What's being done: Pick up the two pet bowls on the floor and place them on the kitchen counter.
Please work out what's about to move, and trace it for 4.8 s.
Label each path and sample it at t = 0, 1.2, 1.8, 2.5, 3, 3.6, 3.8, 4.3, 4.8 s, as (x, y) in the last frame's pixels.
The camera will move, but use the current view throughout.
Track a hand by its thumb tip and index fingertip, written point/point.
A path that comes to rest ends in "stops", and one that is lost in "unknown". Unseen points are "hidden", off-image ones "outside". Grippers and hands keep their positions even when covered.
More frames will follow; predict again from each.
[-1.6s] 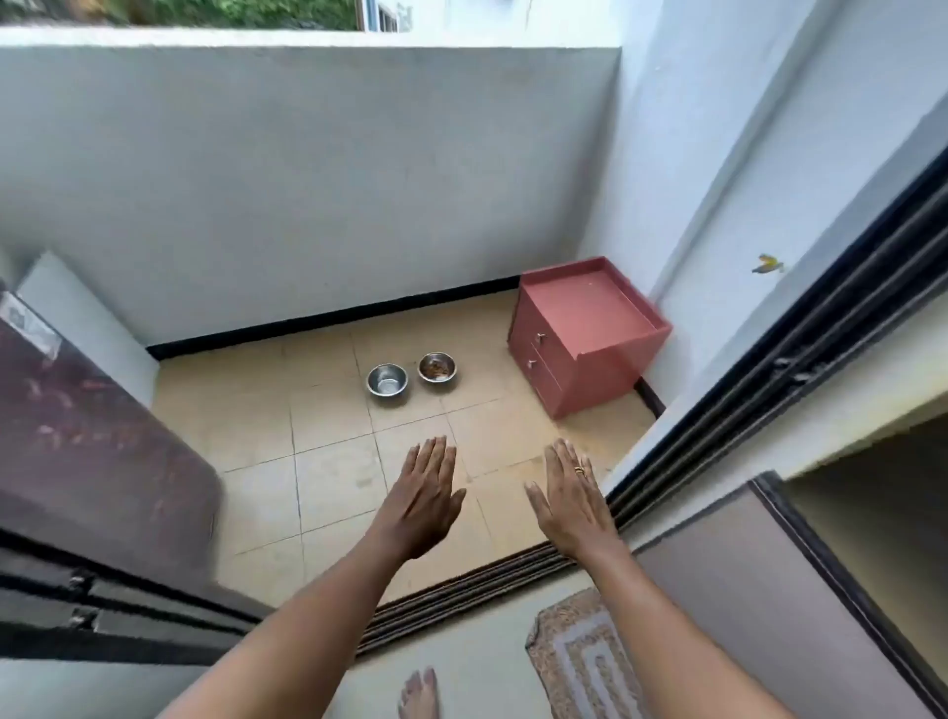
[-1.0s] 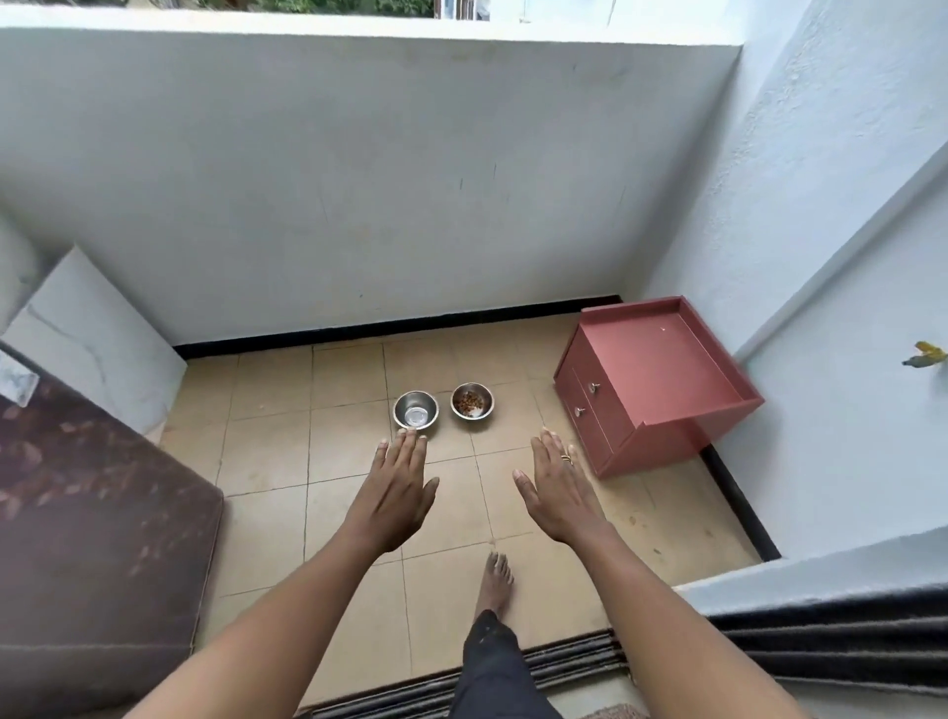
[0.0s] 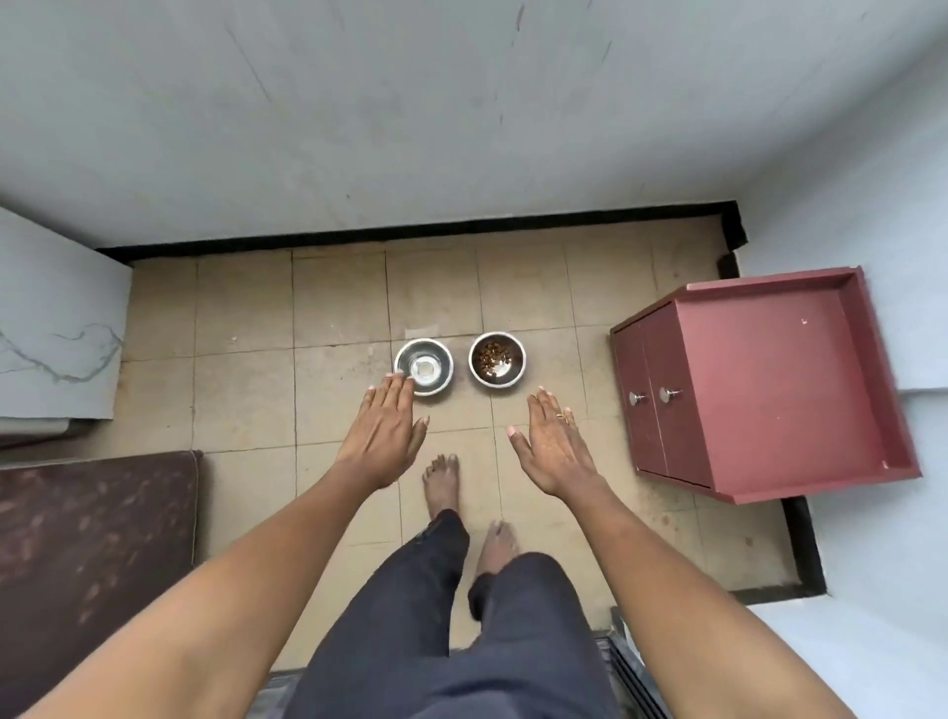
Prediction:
steel water bowl: (424, 366) (421, 367) (436, 337) (477, 284) (547, 388) outside outside outside outside
steel bowl with kibble: (498, 360) (496, 361) (530, 341) (625, 347) (669, 551) outside outside outside outside
left hand: (423, 415)/(406, 373) (403, 388)/(404, 385) (405, 359)/(411, 354) (433, 280)/(430, 301) (496, 358)/(485, 372) outside outside outside outside
right hand: (516, 425)/(538, 391) (514, 381)/(511, 376) (555, 371)/(551, 362) (651, 399)/(644, 391) (673, 613)/(662, 605) outside outside outside outside

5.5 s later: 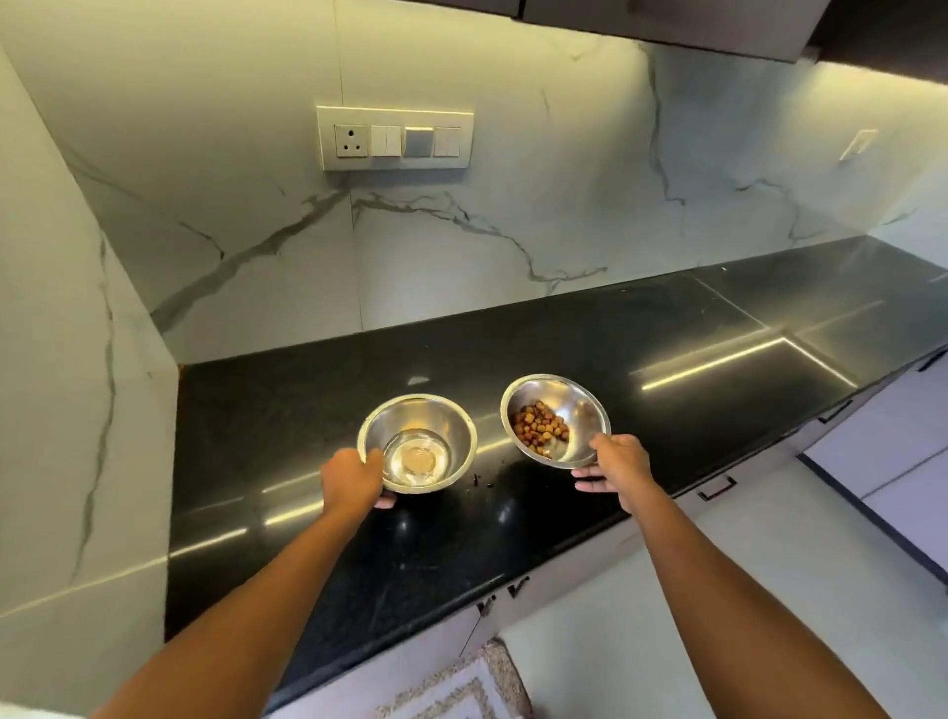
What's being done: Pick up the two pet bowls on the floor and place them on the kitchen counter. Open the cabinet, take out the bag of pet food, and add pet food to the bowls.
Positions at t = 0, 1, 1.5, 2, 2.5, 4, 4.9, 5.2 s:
steel water bowl: (418, 443) (432, 451) (442, 442) stops
cabinet door with instruction sheet: (670, 24) (670, 24) (670, 24) (670, 24) (670, 24) outside outside outside
left hand: (372, 457)/(382, 475) (408, 466)/(409, 493) (418, 451)/(387, 457) (495, 199)/(471, 143) outside outside outside (905, 76)/(912, 26)
right hand: (594, 442)/(589, 447) (582, 408)/(581, 413) (579, 395)/(601, 367) (577, 242)/(593, 168) (553, 69)/outside (846, 80)/outside outside outside

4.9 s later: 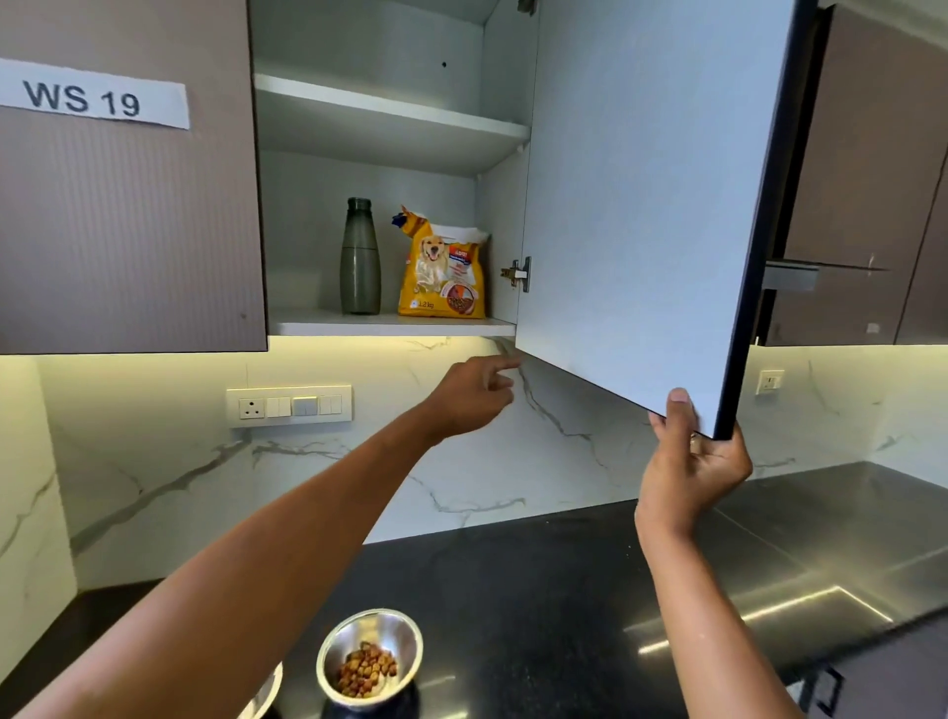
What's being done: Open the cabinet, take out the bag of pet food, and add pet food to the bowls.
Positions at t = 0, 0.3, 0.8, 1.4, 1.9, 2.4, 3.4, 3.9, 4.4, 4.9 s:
cabinet door with instruction sheet: (652, 193) (608, 237) (608, 237) (608, 237) (608, 237) (608, 237) (608, 237) (608, 237) hidden hidden
yellow pet food bag: (441, 271) (441, 271) (441, 271) (442, 270) (442, 271) (431, 268) (293, 602) outside outside (311, 707)
left hand: (506, 392)/(519, 359) (471, 369)/(481, 341) (386, 318)/(394, 307) (425, 253)/(416, 263) (429, 263)/(414, 270) (424, 262)/(409, 267) (281, 626)/(259, 578) outside/(250, 684) (309, 686)/(279, 688) (318, 652)/(300, 657)
right hand: (673, 395)/(684, 381) (628, 412)/(636, 402) (467, 304)/(466, 299) (472, 274)/(466, 278) (470, 276)/(473, 276) (464, 264)/(462, 284) (348, 573)/(347, 555) (330, 677)/(310, 660) (342, 682)/(318, 681) (351, 651)/(321, 662)

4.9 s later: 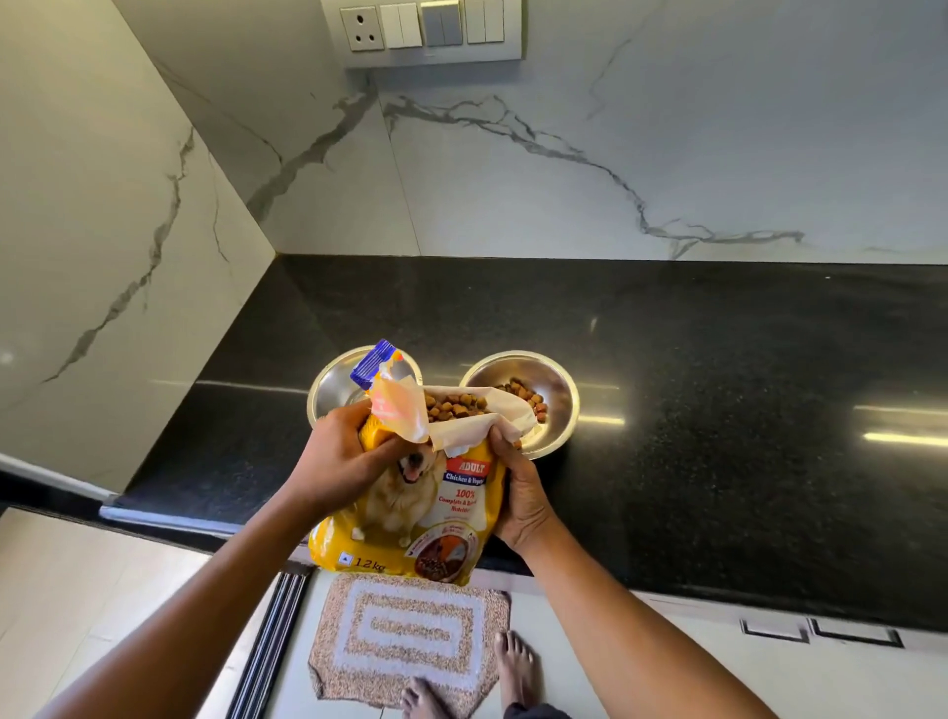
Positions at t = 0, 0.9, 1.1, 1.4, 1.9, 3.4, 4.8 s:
yellow pet food bag: (418, 482) (405, 471) (404, 466) (402, 462) (397, 461) (392, 454) (381, 452)
left hand: (420, 437)/(410, 421) (426, 402)/(421, 380) (430, 396)/(427, 375) (433, 393)/(430, 369) (430, 392)/(427, 369) (433, 387)/(431, 365) (423, 384)/(421, 363)
right hand: (475, 428)/(446, 417) (486, 425)/(445, 418) (488, 425)/(447, 418) (486, 422)/(445, 419) (466, 431)/(438, 415) (465, 426)/(431, 422) (458, 425)/(419, 419)

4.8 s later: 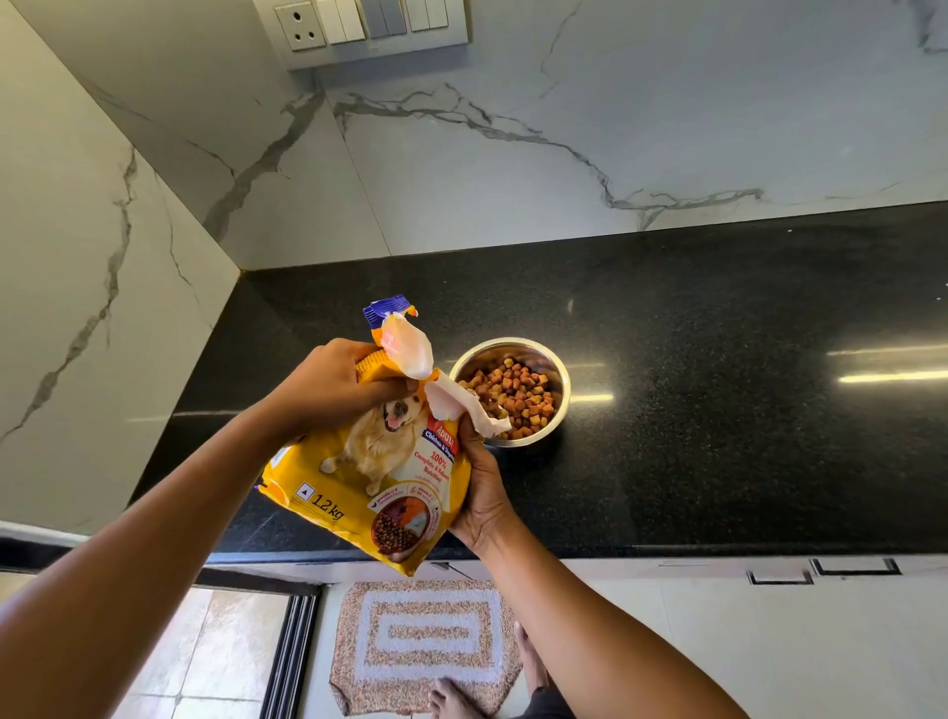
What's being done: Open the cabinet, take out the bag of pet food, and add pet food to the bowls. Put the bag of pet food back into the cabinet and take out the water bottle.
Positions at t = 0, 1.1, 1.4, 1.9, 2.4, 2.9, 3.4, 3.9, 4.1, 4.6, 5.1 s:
yellow pet food bag: (378, 457) (390, 444) (390, 446) (393, 455) (469, 471) (501, 498) (511, 489) (499, 493) (491, 422) outside hidden
left hand: (412, 382)/(407, 361) (428, 363)/(419, 347) (426, 366)/(420, 350) (393, 390)/(385, 375) (422, 464)/(424, 424) (452, 515)/(451, 468) (467, 555)/(456, 480) (459, 541)/(446, 484) (443, 480)/(422, 419) outside unknown
right hand: (452, 419)/(412, 419) (474, 413)/(426, 410) (472, 409)/(428, 411) (464, 400)/(429, 402) (506, 460)/(508, 415) (575, 492)/(559, 447) (541, 570)/(571, 493) (561, 536)/(571, 497) (572, 460)/(578, 427) unknown

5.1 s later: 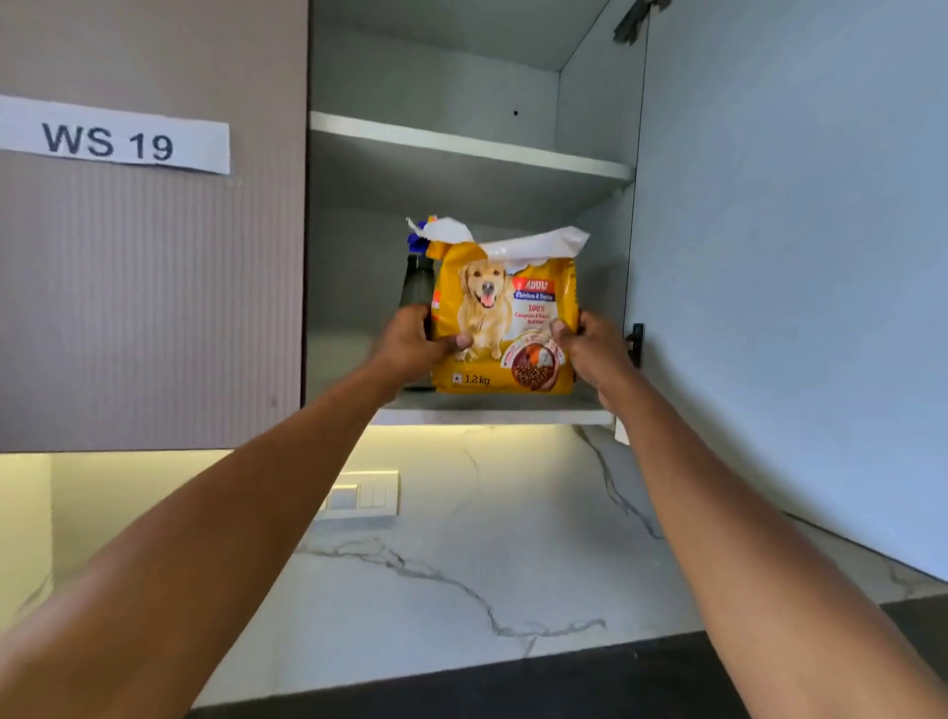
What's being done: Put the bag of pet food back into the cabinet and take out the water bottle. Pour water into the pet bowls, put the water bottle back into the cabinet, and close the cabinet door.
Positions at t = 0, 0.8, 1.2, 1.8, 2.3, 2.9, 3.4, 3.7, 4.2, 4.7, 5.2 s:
yellow pet food bag: (504, 314) (512, 338) (516, 338) (522, 341) (522, 341) (522, 341) (522, 341) (522, 341) (522, 341) hidden hidden
green translucent water bottle: (416, 289) (416, 289) (416, 289) (416, 289) (416, 320) (414, 320) (398, 461) (374, 712) outside outside outside
left hand: (472, 338)/(455, 323) (493, 382)/(468, 349) (498, 376)/(478, 346) (397, 334)/(397, 307) (315, 315)/(291, 246) (317, 341)/(290, 275) (277, 547)/(267, 473) outside/(212, 661) outside outside outside
right hand: (552, 317)/(546, 320) (515, 377)/(539, 354) (523, 373)/(543, 351) (452, 351)/(473, 337) (388, 337)/(441, 318) (387, 337)/(438, 326) (371, 484)/(439, 451) outside/(413, 651) outside outside outside

